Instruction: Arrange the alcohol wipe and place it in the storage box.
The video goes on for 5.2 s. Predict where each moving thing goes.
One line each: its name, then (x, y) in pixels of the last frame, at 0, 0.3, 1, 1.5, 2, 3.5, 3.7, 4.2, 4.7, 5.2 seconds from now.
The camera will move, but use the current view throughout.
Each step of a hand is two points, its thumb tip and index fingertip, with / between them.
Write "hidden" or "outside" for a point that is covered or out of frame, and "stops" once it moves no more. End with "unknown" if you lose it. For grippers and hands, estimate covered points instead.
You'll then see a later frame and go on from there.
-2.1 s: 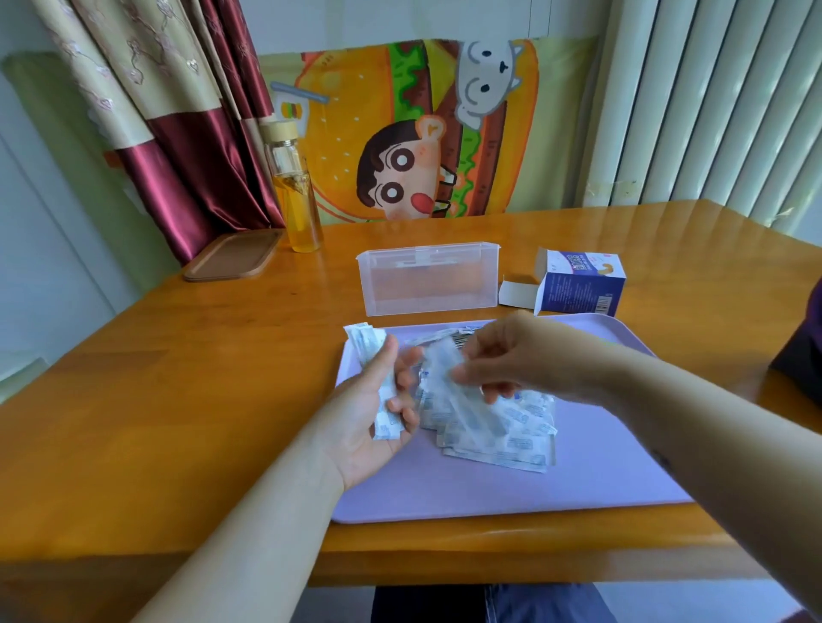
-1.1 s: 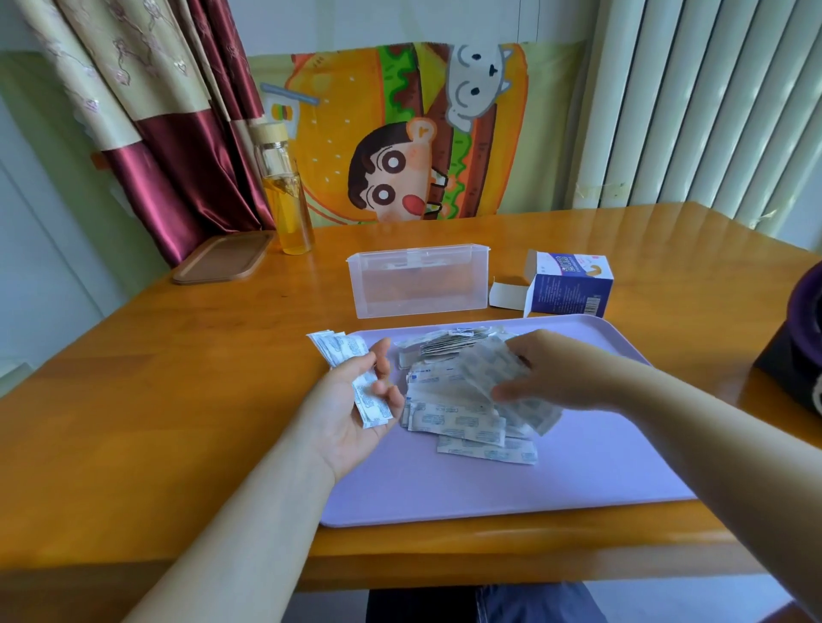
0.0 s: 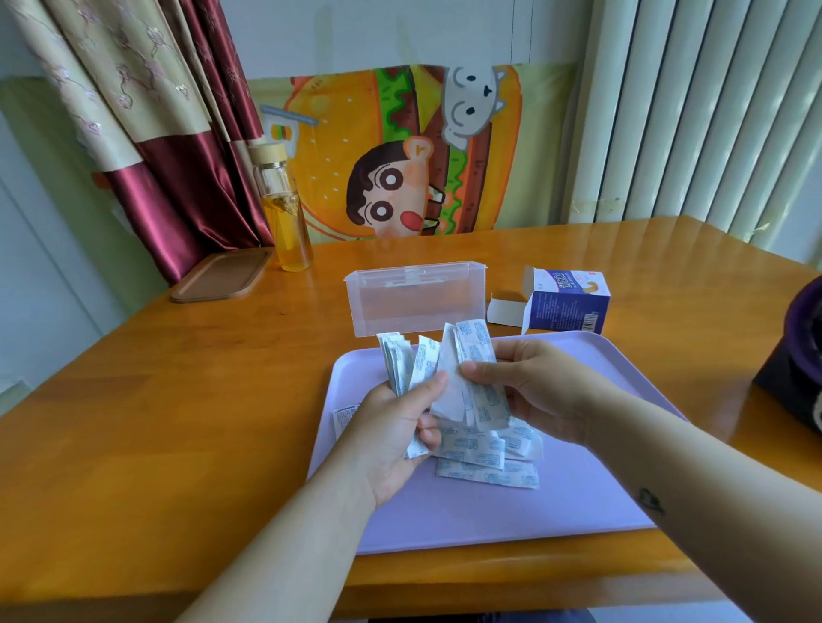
stack of white wipe packets: (401, 379) (375, 356) (345, 398) (380, 370) (386, 395) (384, 391) (401, 391) (420, 381) (418, 357) (415, 297)
left hand: (450, 374)/(455, 370) (424, 374)/(414, 368) (339, 416)/(366, 408) (424, 391)/(425, 385) (428, 378)/(449, 372) (408, 348)/(442, 362) (423, 351)/(450, 356) (454, 384)/(471, 381) (454, 374)/(451, 377) (426, 309)/(434, 309)
right hand: (460, 369)/(443, 362) (484, 350)/(469, 343) (436, 377)/(419, 373) (423, 380)/(414, 376) (425, 373)/(424, 376) (396, 364)/(409, 385) (385, 380)/(405, 357) (410, 455)/(371, 332) (407, 383)/(383, 337) (415, 284)/(415, 276)

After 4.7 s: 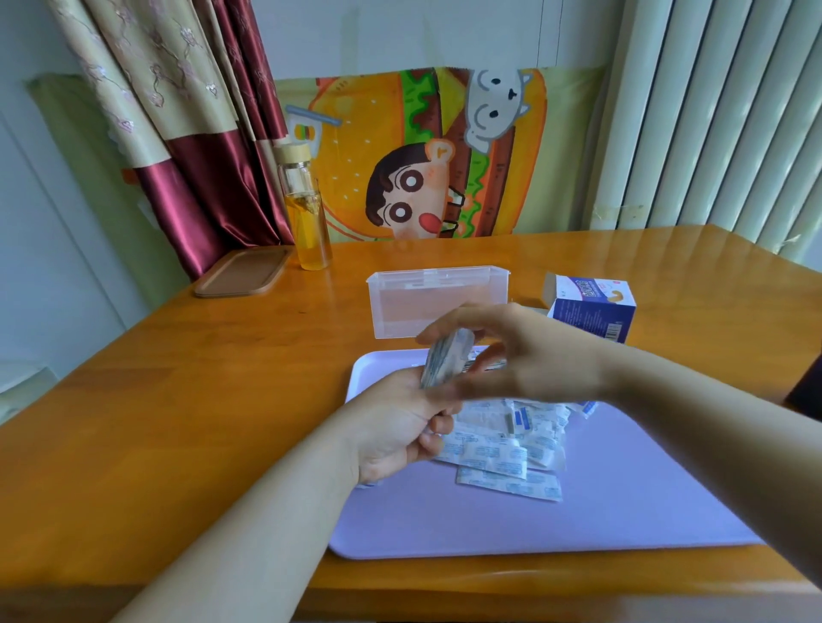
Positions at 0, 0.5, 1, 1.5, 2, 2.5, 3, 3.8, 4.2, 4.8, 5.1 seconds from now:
stack of white wipe packets: (444, 364) (442, 299) (422, 256) (421, 253) (446, 242) (444, 212) (429, 230) (385, 328) stops
left hand: (480, 382)/(476, 385) (453, 314)/(461, 316) (434, 276)/(440, 283) (431, 277)/(437, 276) (450, 270)/(464, 281) (415, 244)/(416, 233) (374, 278)/(373, 266) (376, 292)/(381, 293) stops
right hand: (435, 389)/(410, 342) (444, 290)/(444, 282) (423, 269)/(419, 268) (422, 263)/(424, 264) (440, 268)/(433, 262) (441, 219)/(436, 216) (428, 229)/(427, 220) (394, 320)/(393, 319) (390, 325)/(392, 323) (395, 310)/(402, 323) (400, 284)/(408, 294)

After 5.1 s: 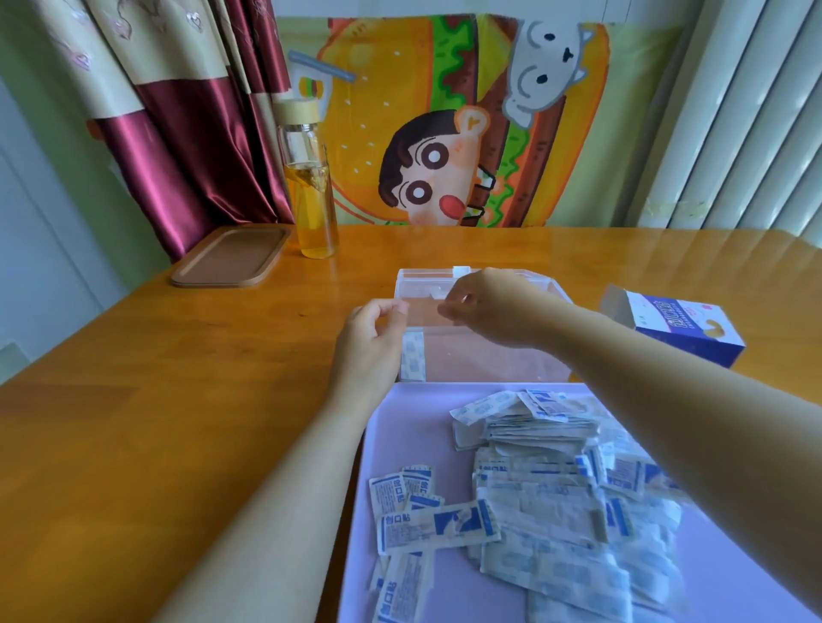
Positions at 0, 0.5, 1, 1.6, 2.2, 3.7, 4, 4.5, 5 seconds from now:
stack of blue-printed wipe packets: (414, 533) (414, 533) (407, 527) (407, 519) (480, 550) (456, 473) (447, 465) (436, 450) (469, 468)
left hand: (401, 300)/(409, 304) (428, 442)/(413, 409) (448, 542)/(374, 482) (435, 534)/(385, 493) (485, 572)/(491, 520) (452, 413)/(497, 404) (462, 413)/(469, 418) (454, 409)/(463, 388) (480, 408)/(513, 406)
right hand: (438, 301)/(445, 311) (487, 330)/(484, 304) (437, 541)/(366, 467) (425, 531)/(430, 518) (482, 561)/(442, 487) (548, 458)/(519, 446) (539, 419)/(541, 367) (581, 378)/(552, 387) (515, 517)/(500, 509)

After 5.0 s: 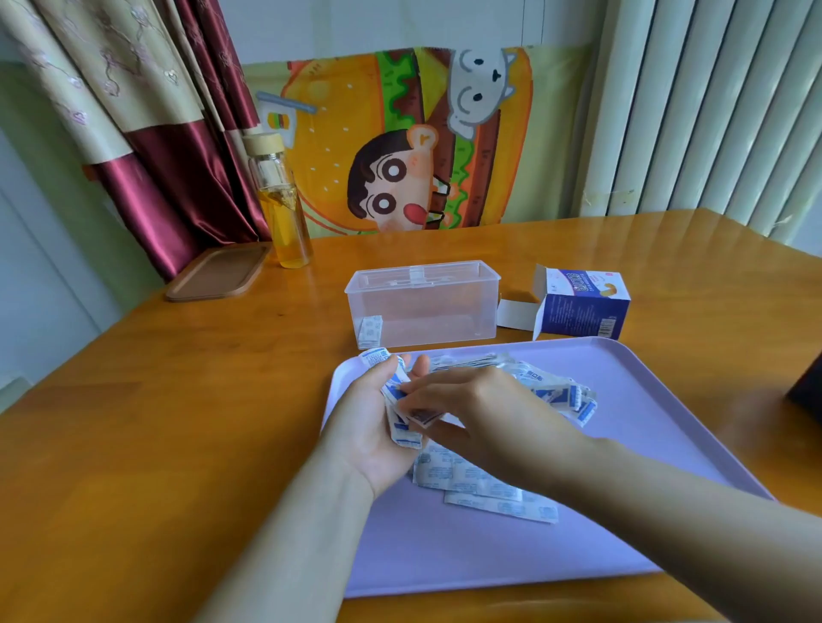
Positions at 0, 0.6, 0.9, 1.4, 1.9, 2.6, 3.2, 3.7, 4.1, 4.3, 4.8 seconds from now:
stack of blue-printed wipe packets: (398, 399) (409, 409) (412, 423) (416, 421) (365, 442) (356, 449) (405, 386) (417, 399) (432, 385) (430, 382) (418, 396)
left hand: (402, 354)/(428, 352) (420, 374)/(417, 345) (428, 363)/(428, 359) (431, 372)/(438, 351) (367, 381)/(382, 375) (361, 396)/(369, 386) (419, 377)/(432, 371) (442, 387)/(437, 372) (426, 362)/(441, 366) (438, 359)/(439, 359) (443, 345)/(467, 361)
right hand: (419, 418)/(412, 418) (536, 384)/(547, 371) (578, 347)/(575, 337) (491, 366)/(484, 374) (462, 418)/(476, 420) (454, 406)/(470, 407) (424, 379)/(423, 406) (442, 386)/(429, 393) (453, 375)/(439, 378) (447, 372)/(433, 375) (421, 374)/(430, 414)

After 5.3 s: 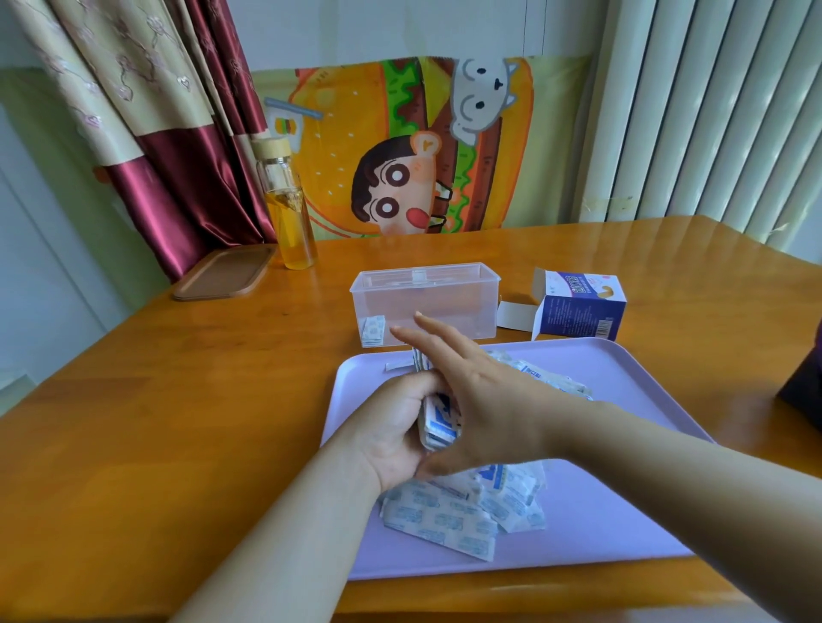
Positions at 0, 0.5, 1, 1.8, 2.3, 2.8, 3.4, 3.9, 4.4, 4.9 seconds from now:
stack of blue-printed wipe packets: (435, 405) (436, 375) (439, 372) (431, 330) (401, 247) (391, 226) (407, 299) (403, 327) (401, 333) (399, 335)
left hand: (462, 378)/(486, 379) (478, 380)/(477, 371) (473, 385)/(486, 377) (458, 355)/(466, 353) (421, 257)/(421, 264) (425, 243)/(413, 206) (366, 293)/(378, 294) (376, 301)/(383, 304) stops
right hand: (421, 475)/(391, 324) (424, 446)/(395, 353) (426, 454)/(393, 353) (440, 320)/(414, 301) (405, 248)/(395, 228) (389, 238)/(379, 238) (406, 297)/(414, 296) (410, 327)/(412, 329) (404, 316)/(408, 313) (391, 323)/(404, 325)

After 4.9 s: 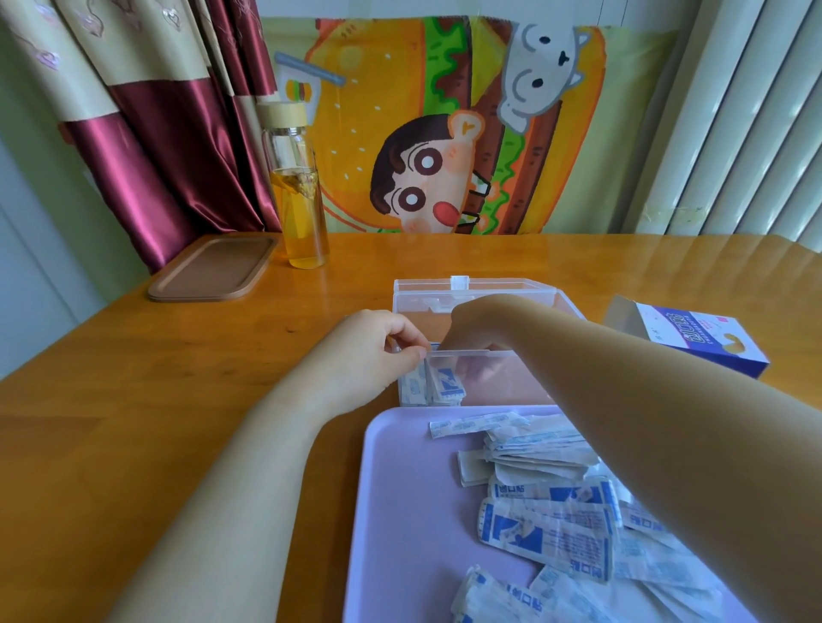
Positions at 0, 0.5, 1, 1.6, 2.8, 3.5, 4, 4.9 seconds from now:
few blue-and-white wipe packets: (545, 534) (545, 534) (545, 534) (545, 534) (545, 534) (545, 534) (519, 521) (550, 473)
left hand: (429, 342)/(438, 348) (427, 341)/(440, 347) (429, 340)/(440, 347) (429, 339)/(440, 346) (429, 343)/(439, 347) (425, 357)/(442, 324) (437, 395)/(445, 327) (497, 517)/(475, 535)
right hand: (434, 362)/(451, 365) (428, 371)/(446, 364) (435, 376)/(450, 366) (436, 379)/(450, 366) (435, 367)/(448, 361) (503, 344)/(501, 332) (541, 554)/(523, 501) (571, 483)/(597, 489)

